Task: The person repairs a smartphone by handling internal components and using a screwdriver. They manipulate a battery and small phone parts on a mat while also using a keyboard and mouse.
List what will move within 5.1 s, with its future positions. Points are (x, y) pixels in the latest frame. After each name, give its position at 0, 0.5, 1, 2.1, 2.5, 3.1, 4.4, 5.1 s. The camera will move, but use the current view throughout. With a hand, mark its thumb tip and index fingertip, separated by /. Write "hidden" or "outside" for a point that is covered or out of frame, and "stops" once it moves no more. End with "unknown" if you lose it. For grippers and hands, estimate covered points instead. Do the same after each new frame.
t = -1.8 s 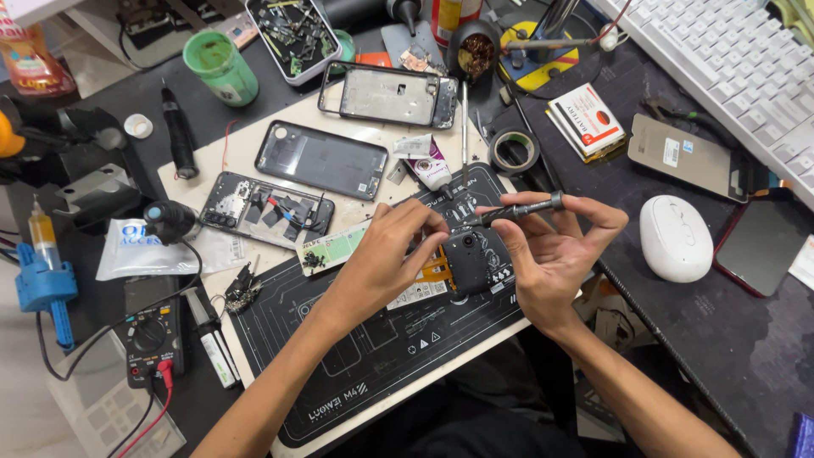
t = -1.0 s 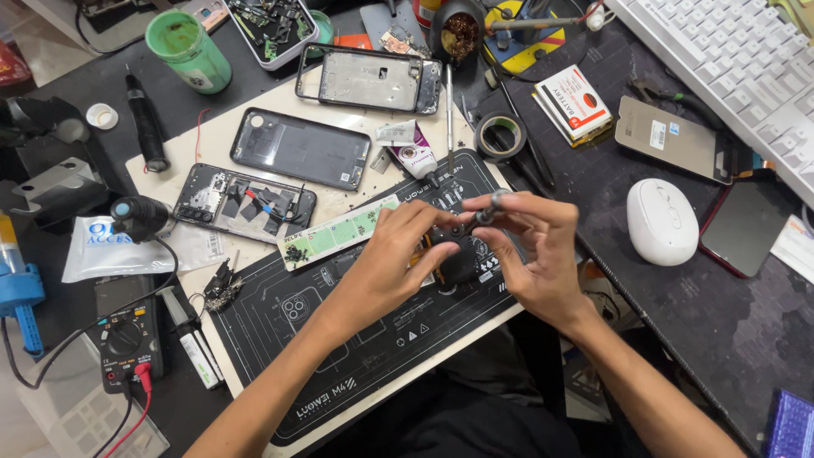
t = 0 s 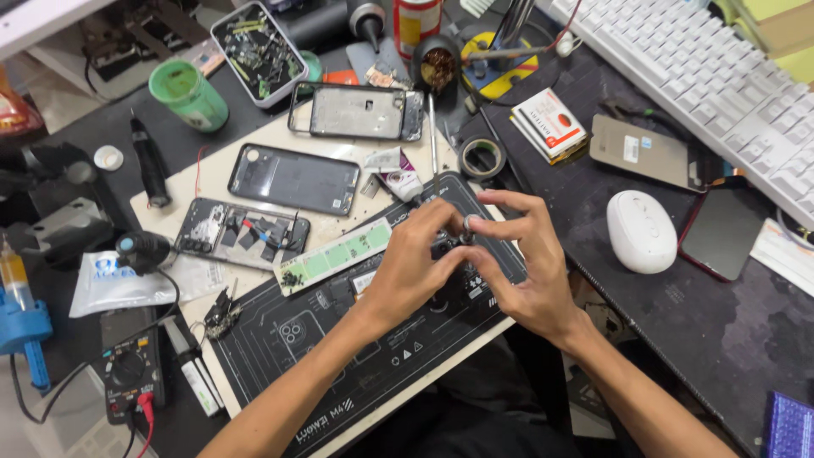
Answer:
white computer mouse: (641, 232) (641, 229) (629, 236) (616, 238) (615, 241) (626, 237) (644, 235) (647, 236)
left hand: (471, 252)/(461, 227) (471, 247)/(479, 199) (476, 256)/(499, 213) (472, 256)/(489, 218) (480, 256)/(494, 217) (474, 263)/(490, 226) (474, 267)/(500, 233) (478, 261)/(495, 227)
right hand: (469, 256)/(481, 222) (603, 239)/(637, 205) (597, 248)/(624, 205) (584, 249)/(611, 216) (586, 255)/(603, 217) (595, 249)/(620, 209) (609, 243)/(633, 209) (610, 242)/(639, 206)

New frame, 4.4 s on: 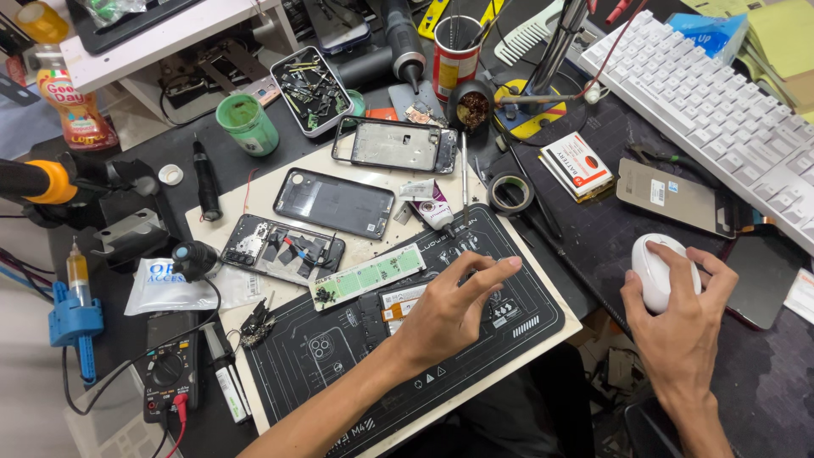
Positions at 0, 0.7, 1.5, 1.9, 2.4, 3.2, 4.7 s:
dark precision screwdriver with silver cap: hidden hidden hidden hidden (494, 264) hidden (635, 84)
white computer mouse: (663, 271) (664, 272) (666, 268) (666, 268) (662, 266) (659, 267) (670, 240)
left hand: (493, 293)/(518, 260) (497, 287)/(514, 255) (495, 279)/(512, 250) (496, 278)/(509, 249) (492, 274)/(508, 242) (495, 289)/(507, 262) (617, 88)/(638, 51)
right hand: (629, 279)/(652, 246) (629, 277)/(658, 243) (631, 275)/(658, 240) (630, 275)/(663, 241) (627, 276)/(662, 241) (619, 273)/(660, 240) outside/(799, 90)

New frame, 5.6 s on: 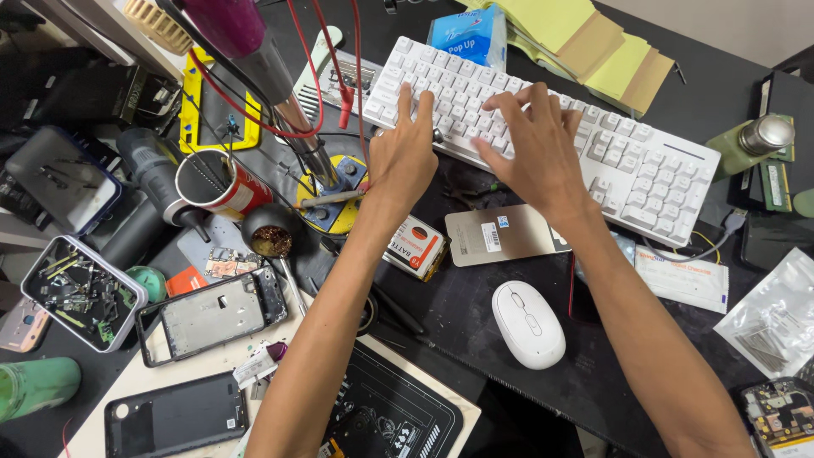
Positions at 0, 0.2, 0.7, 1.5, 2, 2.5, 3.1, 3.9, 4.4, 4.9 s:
right hand: (482, 144)/(489, 113) (501, 134)/(483, 108) (467, 143)/(471, 112) (542, 129)/(507, 128) (534, 136)/(502, 123) (476, 155)/(493, 112) (472, 149)/(478, 122) (487, 137)/(490, 113) (473, 152)/(490, 115) (551, 134)/(521, 99)

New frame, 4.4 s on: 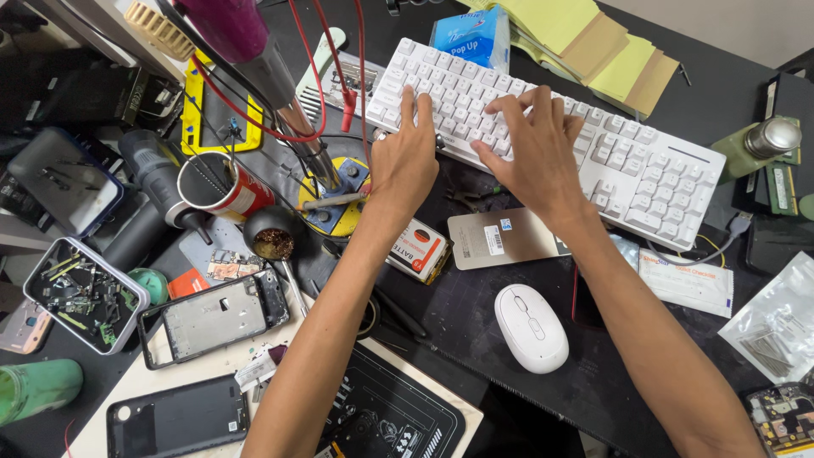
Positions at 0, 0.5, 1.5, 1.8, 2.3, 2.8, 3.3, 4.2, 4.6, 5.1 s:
dark precision screwdriver with silver cap: (438, 142) (440, 140) (442, 138) (441, 139) (437, 143) (446, 136) (446, 137) (468, 248) (418, 321) (383, 397)
left hand: (418, 146)/(419, 101) (420, 142)/(419, 106) (422, 137)/(440, 85) (418, 139)/(429, 89) (416, 151)/(430, 103) (426, 138)/(438, 91) (425, 142)/(431, 105) (456, 244)/(446, 236) (413, 328)/(403, 332) (386, 410)/(369, 400)
right hand: (475, 150)/(492, 113) (555, 132)/(525, 97) (511, 122)/(509, 98) (537, 128)/(509, 101) (545, 125)/(517, 96) (559, 120)/(527, 99) (607, 123)/(575, 115) (470, 224)/(460, 203) (418, 339)/(409, 316) (455, 400)/(450, 388)

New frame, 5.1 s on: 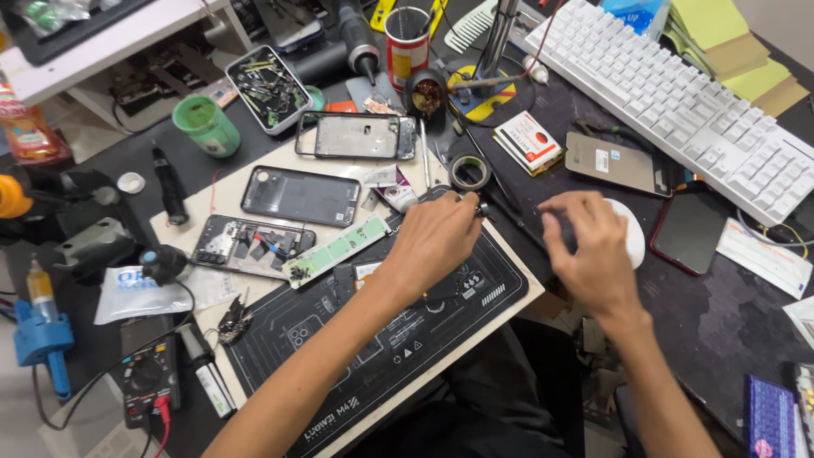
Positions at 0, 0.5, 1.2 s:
dark precision screwdriver with silver cap: (478, 210) (476, 222) (471, 228)
left hand: (477, 219)/(465, 210) (454, 244)/(477, 168) (361, 239)/(366, 205)
right hand: (542, 220)/(542, 209) (465, 242)/(468, 218) (461, 244)/(487, 202)

